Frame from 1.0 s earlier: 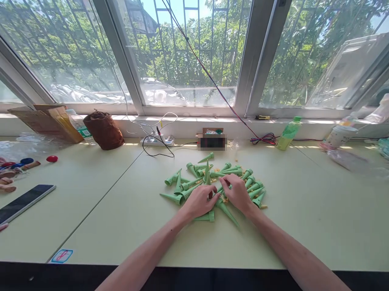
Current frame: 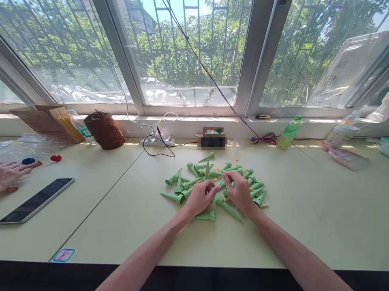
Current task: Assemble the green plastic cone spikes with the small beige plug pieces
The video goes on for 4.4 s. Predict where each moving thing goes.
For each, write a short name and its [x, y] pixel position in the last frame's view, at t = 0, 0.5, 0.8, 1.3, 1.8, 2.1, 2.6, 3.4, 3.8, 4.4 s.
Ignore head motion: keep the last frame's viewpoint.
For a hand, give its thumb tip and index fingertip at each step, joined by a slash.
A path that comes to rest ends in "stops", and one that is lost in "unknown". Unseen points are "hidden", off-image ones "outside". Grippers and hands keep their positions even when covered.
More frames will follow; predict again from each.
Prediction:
green plastic cone spike: [218, 188] [218, 184] [214, 181] [204, 176] [207, 178] [208, 180] [209, 182] [212, 182] stops
left hand: [219, 186]/[216, 192] [219, 188]/[217, 192] [216, 183]/[214, 185] [205, 173]/[207, 173] [206, 174]/[208, 175] [207, 174]/[208, 175] [212, 180]/[212, 180] [213, 182]/[213, 182] [214, 183]/[214, 183] [215, 185]/[215, 185]
right hand: [225, 175]/[223, 178] [223, 176]/[221, 174] [225, 175]/[220, 173] [223, 179]/[219, 182] [223, 179]/[220, 183] [227, 177]/[223, 175] [225, 175]/[223, 175] [225, 203]/[222, 198] [242, 172]/[240, 175] [241, 176]/[240, 179]

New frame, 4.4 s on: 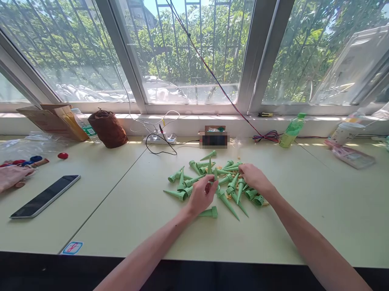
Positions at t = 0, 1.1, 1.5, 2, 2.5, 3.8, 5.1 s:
right hand: [243, 174]/[242, 177] [235, 178]/[226, 175] [224, 180]/[223, 180] [223, 180]/[224, 182] [222, 181]/[223, 183] [223, 181]/[220, 181] [224, 180]/[224, 187]

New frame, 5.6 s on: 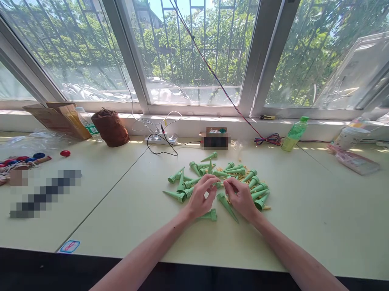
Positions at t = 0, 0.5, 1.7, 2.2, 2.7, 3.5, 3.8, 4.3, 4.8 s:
left hand: [215, 187]/[223, 184] [216, 182]/[215, 189] [220, 188]/[217, 191] [213, 178]/[218, 200] [215, 179]/[221, 200] [221, 186]/[223, 187] [222, 188]/[225, 181] [219, 188]/[225, 179] [220, 188]/[220, 180]

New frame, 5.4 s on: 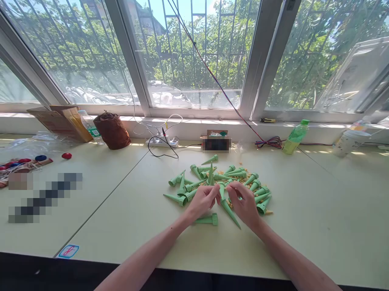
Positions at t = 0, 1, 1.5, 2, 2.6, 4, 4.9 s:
left hand: [219, 184]/[221, 202] [223, 196]/[226, 186] [220, 191]/[220, 184] [219, 185]/[218, 206] [224, 194]/[222, 198] [221, 191]/[222, 183] [222, 191]/[216, 198]

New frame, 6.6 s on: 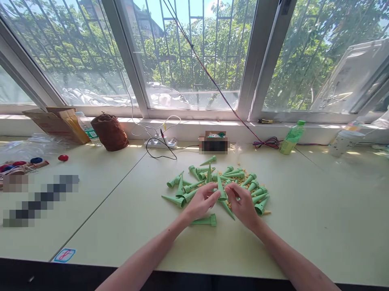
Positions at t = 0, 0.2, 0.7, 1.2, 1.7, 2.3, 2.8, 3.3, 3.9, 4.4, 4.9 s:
left hand: [222, 191]/[223, 193] [223, 196]/[226, 185] [219, 193]/[226, 183] [216, 185]/[219, 198] [221, 192]/[214, 200] [221, 194]/[224, 185] [221, 194]/[224, 184] [216, 187]/[219, 205] [215, 183]/[216, 201] [220, 188]/[220, 190] [219, 187]/[219, 185]
right hand: [226, 188]/[226, 196] [227, 188]/[226, 195] [227, 187]/[226, 193] [230, 185]/[229, 189] [226, 188]/[226, 194] [227, 186]/[227, 194] [228, 186]/[227, 193] [232, 185]/[228, 191] [225, 190]/[222, 193] [225, 188]/[226, 194] [229, 184]/[230, 193]

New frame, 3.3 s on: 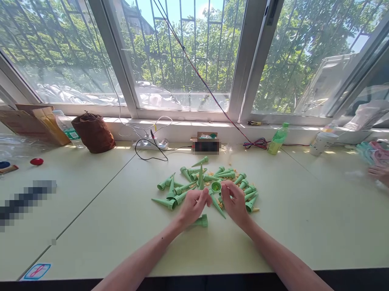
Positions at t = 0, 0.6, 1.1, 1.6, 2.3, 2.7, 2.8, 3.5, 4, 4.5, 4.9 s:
green plastic cone spike: [216, 187] [209, 194] [211, 187] [214, 184] [209, 193] [212, 197] [212, 196] [210, 189] [212, 187] [212, 186] [210, 192]
left hand: [207, 188]/[210, 206] [206, 185]/[208, 203] [211, 189]/[211, 191] [210, 188]/[210, 186] [209, 185]/[212, 207] [214, 192]/[205, 202] [214, 193]/[205, 200] [212, 191]/[210, 195] [212, 192]/[212, 191] [205, 182]/[209, 199] [208, 184]/[206, 203]
right hand: [223, 186]/[219, 192] [215, 191]/[213, 194] [216, 189]/[217, 195] [219, 185]/[220, 193] [214, 190]/[216, 195] [216, 189]/[217, 194] stops

